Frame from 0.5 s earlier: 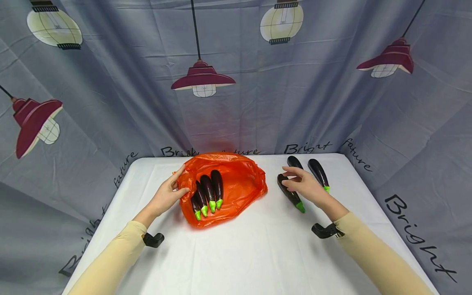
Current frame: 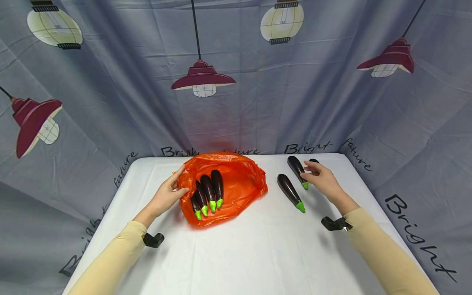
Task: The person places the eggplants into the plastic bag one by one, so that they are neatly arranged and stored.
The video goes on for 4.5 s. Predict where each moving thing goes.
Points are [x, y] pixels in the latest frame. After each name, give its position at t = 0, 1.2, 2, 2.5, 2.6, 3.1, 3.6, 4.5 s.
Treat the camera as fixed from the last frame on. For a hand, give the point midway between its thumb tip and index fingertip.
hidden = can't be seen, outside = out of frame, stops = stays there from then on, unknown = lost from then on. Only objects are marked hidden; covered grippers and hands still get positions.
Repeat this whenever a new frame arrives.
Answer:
right hand: [308, 168] [329, 168] [331, 167] [329, 168] [329, 169] stops

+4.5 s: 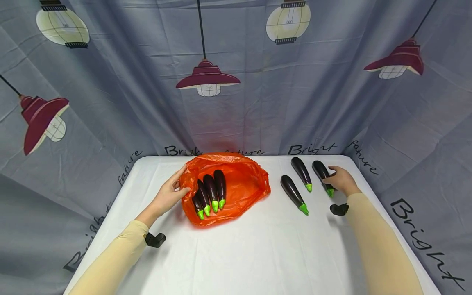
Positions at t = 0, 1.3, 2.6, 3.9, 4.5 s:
dark purple eggplant with green stem: [323, 175] [323, 174] [300, 161] [264, 173] [247, 183]
right hand: [334, 175] [334, 174] [310, 160] [275, 173] [257, 184]

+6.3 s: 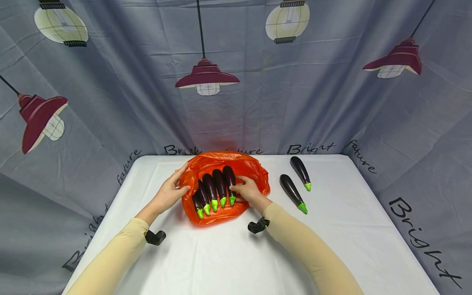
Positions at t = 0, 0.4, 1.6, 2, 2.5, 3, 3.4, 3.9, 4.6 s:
right hand: [237, 182] [235, 183] [238, 185] [241, 186] [251, 186] [273, 176] [291, 170] [307, 167] [313, 166]

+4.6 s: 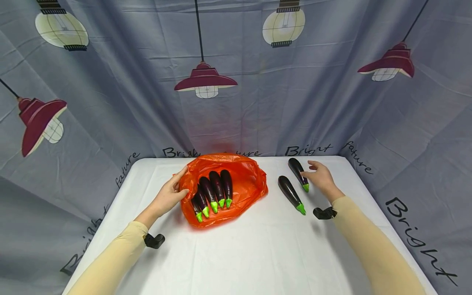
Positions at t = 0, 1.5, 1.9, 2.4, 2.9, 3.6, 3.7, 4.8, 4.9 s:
dark purple eggplant with green stem: [299, 172] [299, 172] [298, 171] [298, 171] [298, 171] [299, 169] [299, 165] [283, 160] [281, 160]
right hand: [311, 167] [308, 169] [307, 170] [307, 171] [306, 170] [308, 167] [307, 165] [293, 160] [290, 161]

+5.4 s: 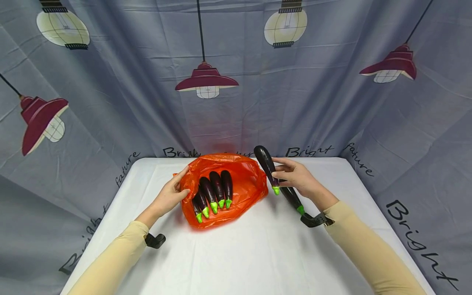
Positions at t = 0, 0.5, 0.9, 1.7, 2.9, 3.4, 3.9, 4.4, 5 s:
dark purple eggplant with green stem: [268, 167] [253, 177] [245, 183] [237, 184] stops
right hand: [276, 167] [262, 177] [254, 183] [243, 183] [243, 182] [243, 182] [242, 182] [243, 184] [247, 184]

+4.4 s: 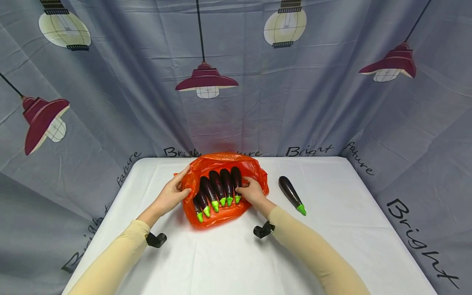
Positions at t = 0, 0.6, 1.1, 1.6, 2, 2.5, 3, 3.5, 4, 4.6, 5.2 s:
right hand: [244, 184] [247, 184] [254, 182] [266, 178] [277, 178] [285, 181] [290, 182] [295, 183] [298, 187] stops

